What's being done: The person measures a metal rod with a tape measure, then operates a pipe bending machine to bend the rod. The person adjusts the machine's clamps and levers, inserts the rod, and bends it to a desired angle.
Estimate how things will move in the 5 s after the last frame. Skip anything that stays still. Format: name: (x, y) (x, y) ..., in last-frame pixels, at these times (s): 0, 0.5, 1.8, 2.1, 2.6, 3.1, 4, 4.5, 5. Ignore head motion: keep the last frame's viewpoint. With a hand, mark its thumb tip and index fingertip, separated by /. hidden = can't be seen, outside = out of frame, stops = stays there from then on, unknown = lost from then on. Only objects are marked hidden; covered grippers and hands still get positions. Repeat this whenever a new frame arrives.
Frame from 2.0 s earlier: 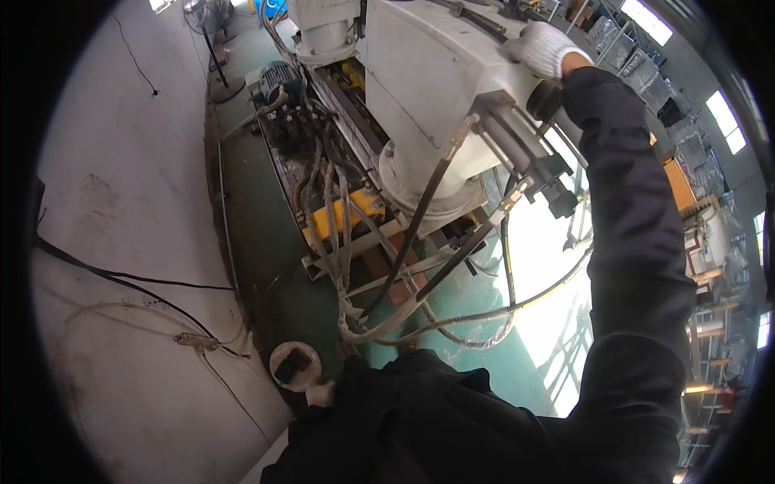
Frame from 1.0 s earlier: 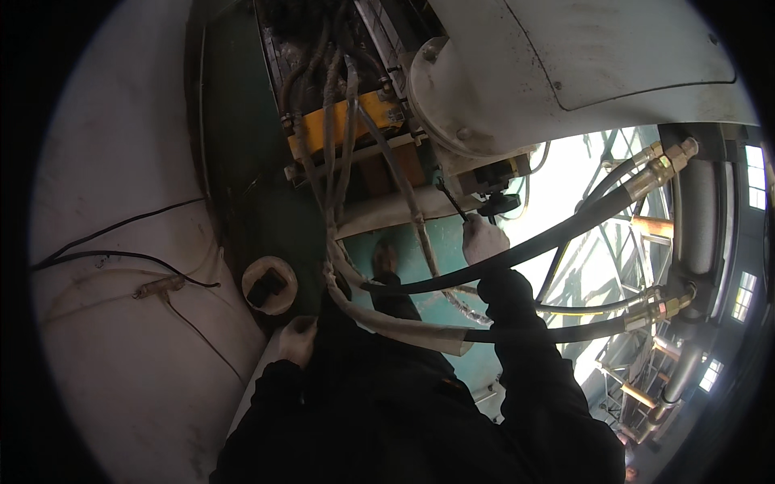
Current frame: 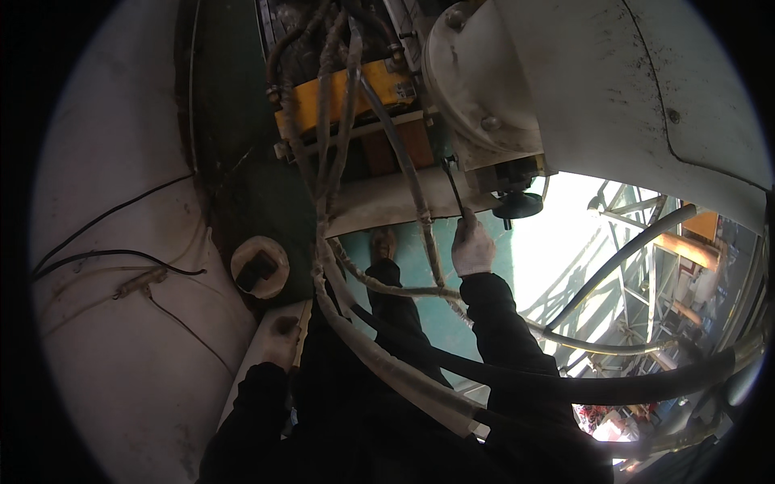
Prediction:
dark combination wrench: (459, 201) (458, 201) (460, 164) (440, 125) (409, 70) (425, 116) (484, 185) (481, 181) (470, 169)
left hand: (297, 329)/(296, 322) (302, 323)/(300, 317) (301, 330)/(303, 322) (311, 326)/(311, 319) (317, 331)/(318, 326) (329, 334)/(330, 329) (322, 329)/(321, 320) (322, 325)/(322, 319) (320, 322)/(321, 318)
right hand: (462, 223)/(466, 209) (462, 225)/(465, 212) (487, 129)/(473, 149) (431, 62)/(435, 74) (396, 62)/(410, 69) (415, 121)/(428, 125) (482, 184)/(480, 178) (473, 177)/(472, 169) (457, 161)/(456, 159)

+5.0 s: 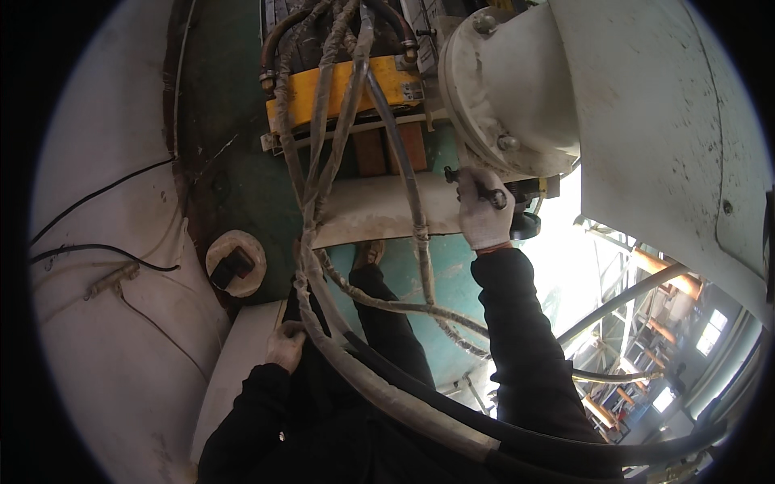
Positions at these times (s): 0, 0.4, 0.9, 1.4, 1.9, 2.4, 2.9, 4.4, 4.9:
dark combination wrench: (478, 189) (475, 151) (490, 141) (489, 209) (488, 192) (484, 197) (480, 203) (466, 218) (466, 217)
left hand: (300, 333)/(301, 327) (306, 328)/(307, 326) (310, 336)/(309, 335) (304, 338)/(298, 330) (304, 328)/(292, 314) (316, 336)/(295, 314) (324, 326)/(312, 322) stops
right hand: (465, 178)/(464, 176) (456, 143)/(456, 145) (471, 144)/(459, 132) (485, 210)/(479, 193) (477, 187)/(470, 175) (432, 109)/(439, 111) (485, 207)/(480, 189) (464, 234)/(462, 220) (468, 229)/(463, 217)

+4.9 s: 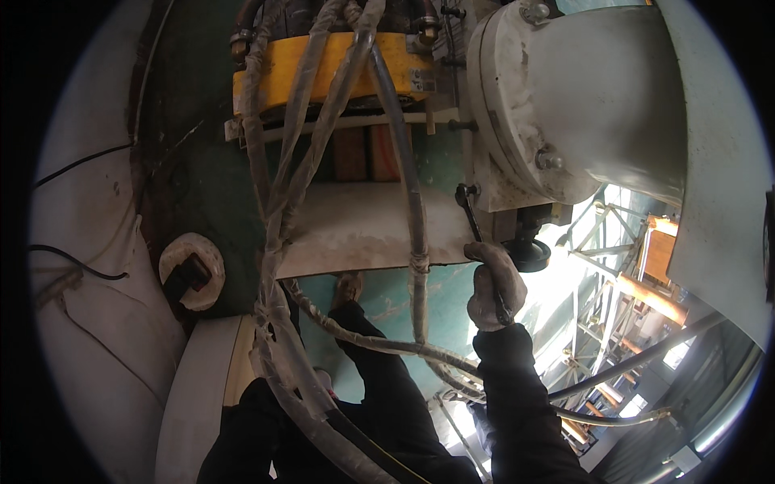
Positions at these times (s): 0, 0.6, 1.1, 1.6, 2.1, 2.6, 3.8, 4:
dark combination wrench: (482, 248) (464, 134) (498, 249) (477, 253) (471, 250) (469, 248) (499, 248) (494, 250)
right hand: (483, 263)/(479, 249) (455, 98)/(463, 103) (508, 268)/(504, 251) (476, 279)/(475, 260) (467, 282)/(466, 264) (466, 278)/(462, 260) (517, 274)/(516, 259) (505, 280)/(506, 266)

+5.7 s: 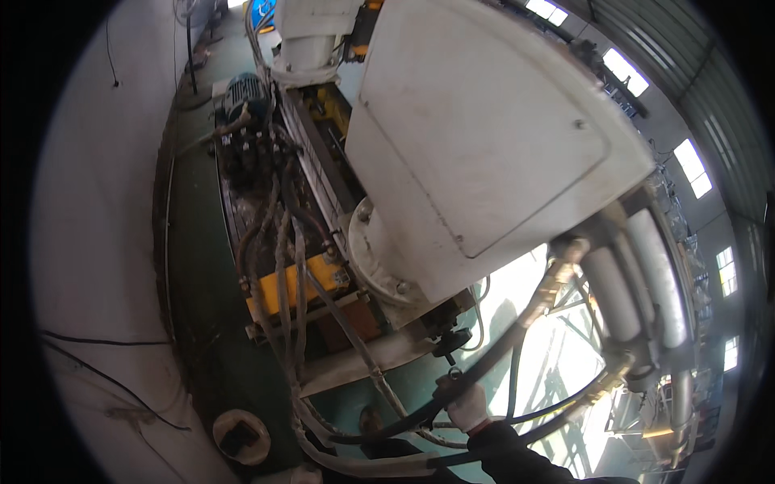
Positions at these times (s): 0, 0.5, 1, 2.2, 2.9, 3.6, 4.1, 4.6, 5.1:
dark combination wrench: (451, 382) (490, 440) (555, 443) (610, 423) (661, 255) (562, 40) hidden hidden hidden
left hand: (318, 465)/(313, 466) (350, 471)/(348, 462) (435, 471)/(433, 466) (608, 428)/(603, 426) (659, 267)/(651, 268) (582, 72)/(555, 47) (617, 46)/(610, 24) (556, 127)/(550, 129) (550, 155)/(549, 157)
right hand: (439, 383)/(440, 385) (486, 444)/(487, 443) (556, 443)/(550, 442) (615, 443)/(614, 440) (629, 323)/(626, 315) (569, 253)/(565, 251) (566, 242)/(564, 246) (572, 182)/(570, 184) (639, 180)/(640, 183)

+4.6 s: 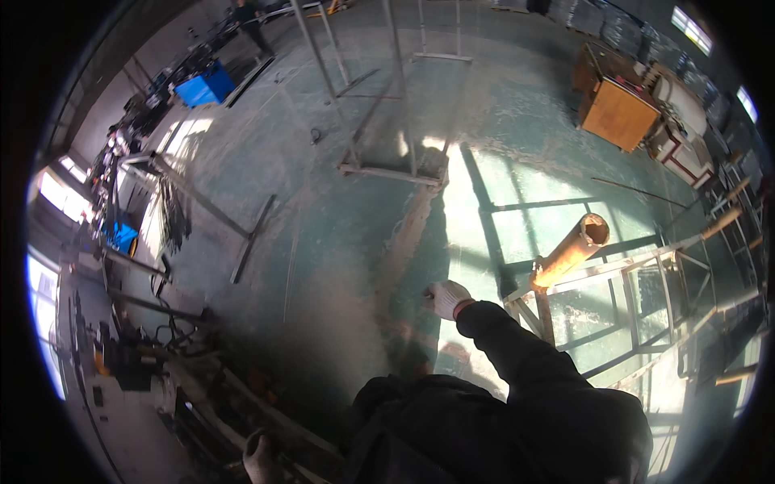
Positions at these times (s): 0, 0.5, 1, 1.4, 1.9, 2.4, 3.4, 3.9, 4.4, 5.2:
tape measure: hidden (602, 54) (602, 54) (602, 54) (602, 54) (602, 54) (602, 51) (575, 49) (558, 45) (522, 86)
left hand: (260, 435)/(264, 428) (382, 222)/(383, 224) (488, 144)/(486, 147) (467, 134)/(462, 136) (515, 84)/(512, 87) (528, 79)/(525, 80) (534, 57)/(533, 59) (558, 45)/(554, 48) (557, 37)/(547, 44) (523, 75)/(523, 89)
right hand: (423, 302)/(427, 294) (575, 133)/(579, 132) (612, 188)/(615, 195) (583, 109)/(585, 115) (593, 71)/(596, 74) (599, 74)/(600, 76) (594, 46)/(598, 48) (574, 47)/(573, 47) (562, 44)/(559, 43) (525, 83)/(524, 89)

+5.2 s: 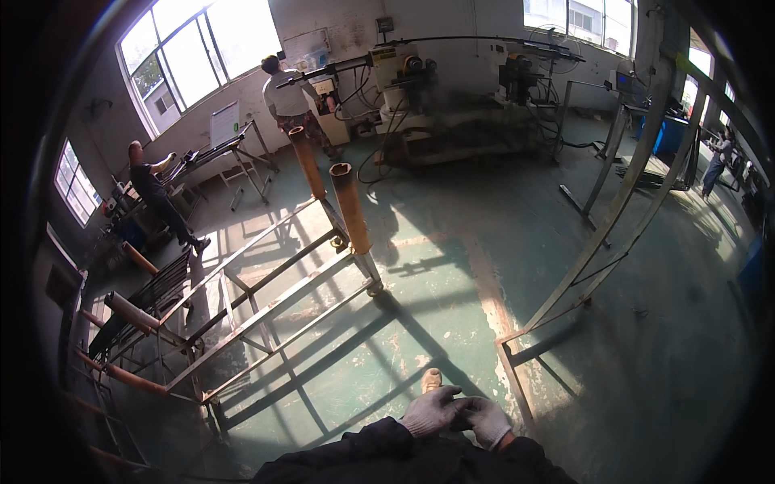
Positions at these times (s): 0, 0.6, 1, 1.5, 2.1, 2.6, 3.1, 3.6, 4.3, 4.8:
tape measure: (461, 414) (473, 231) (454, 168) (504, 82) (514, 67) (528, 59) (528, 59) (518, 55) (501, 51) (501, 51)
left hand: (464, 402)/(455, 391) (476, 210)/(466, 215) (450, 155)/(445, 163) (382, 125)/(380, 126) (411, 83)/(411, 82) (444, 69)/(446, 67) (445, 67)/(446, 65) (426, 71)/(426, 70) (408, 73)/(407, 72) (406, 72)/(406, 72)
right hand: (456, 410)/(455, 405) (466, 242)/(464, 237) (452, 161)/(453, 164) (517, 91)/(518, 94) (525, 78)/(525, 80) (540, 73)/(540, 74) (539, 74)/(540, 75) (552, 86)/(556, 86) (540, 69)/(540, 73) (538, 69)/(539, 73)

